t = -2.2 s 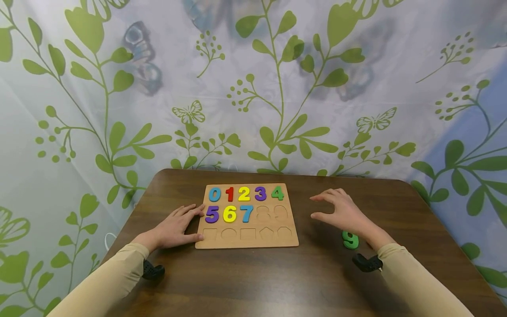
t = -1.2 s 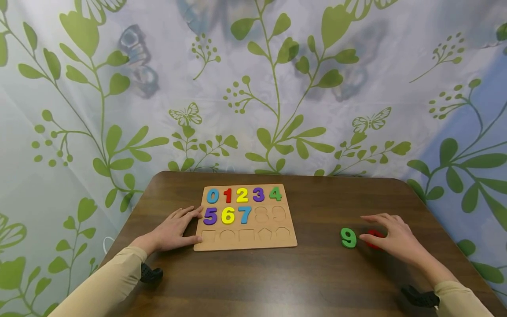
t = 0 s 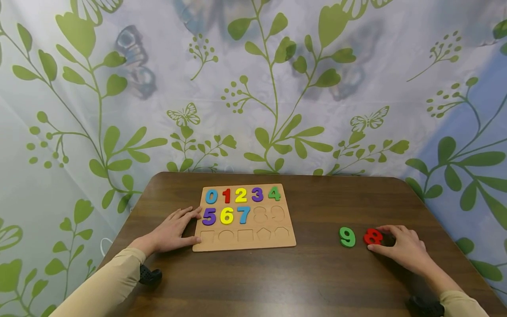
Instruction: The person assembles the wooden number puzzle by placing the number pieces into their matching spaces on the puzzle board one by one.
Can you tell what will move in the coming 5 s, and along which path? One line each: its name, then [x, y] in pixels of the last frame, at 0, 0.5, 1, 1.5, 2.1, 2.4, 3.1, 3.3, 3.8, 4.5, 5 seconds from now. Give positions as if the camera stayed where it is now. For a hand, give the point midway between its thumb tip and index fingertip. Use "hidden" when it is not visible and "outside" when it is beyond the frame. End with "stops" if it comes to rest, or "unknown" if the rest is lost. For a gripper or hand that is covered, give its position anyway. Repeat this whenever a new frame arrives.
red wooden number 8: [373, 237] [373, 237] [372, 237] [372, 237] [372, 237] [372, 237] [348, 221] [331, 216] [297, 211] [273, 212] [263, 213]
right hand: [380, 237] [379, 237] [379, 238] [379, 238] [380, 237] [380, 238] [353, 223] [336, 219] [302, 214] [278, 215] [267, 215]

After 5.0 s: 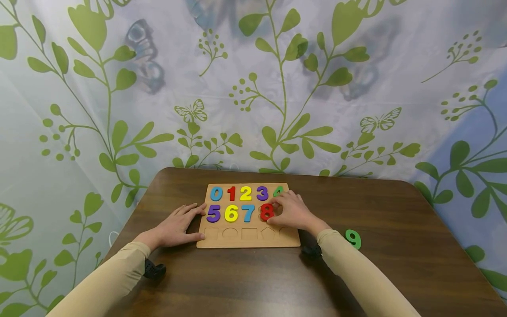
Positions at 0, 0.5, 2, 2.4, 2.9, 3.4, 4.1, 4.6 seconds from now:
right hand: [272, 214] [269, 215] [271, 213] [286, 208] [300, 210] [324, 216] [350, 227] [356, 236]

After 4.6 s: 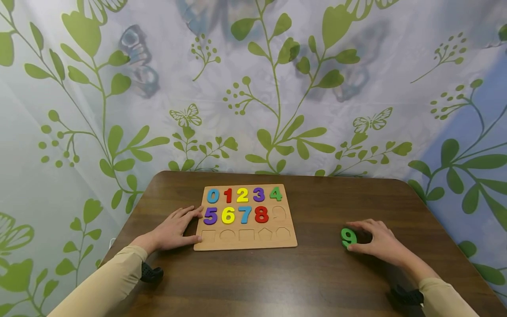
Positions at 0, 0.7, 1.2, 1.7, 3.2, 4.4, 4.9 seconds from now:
green wooden number 9: [349, 237] [349, 238] [349, 238] [349, 238] [349, 237] [316, 222] [306, 219]
right hand: [352, 235] [353, 239] [353, 240] [353, 240] [352, 240] [319, 225] [310, 221]

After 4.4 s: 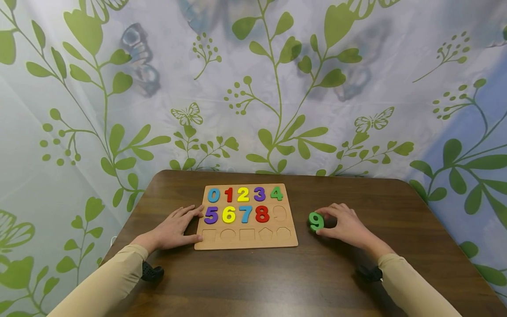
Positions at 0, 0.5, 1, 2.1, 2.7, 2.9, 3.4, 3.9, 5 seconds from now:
green wooden number 9: [317, 222] [306, 218] [299, 216] [283, 213] stops
right hand: [320, 224] [310, 221] [302, 218] [286, 215] [283, 215] [283, 215] [283, 215] [283, 215] [296, 214]

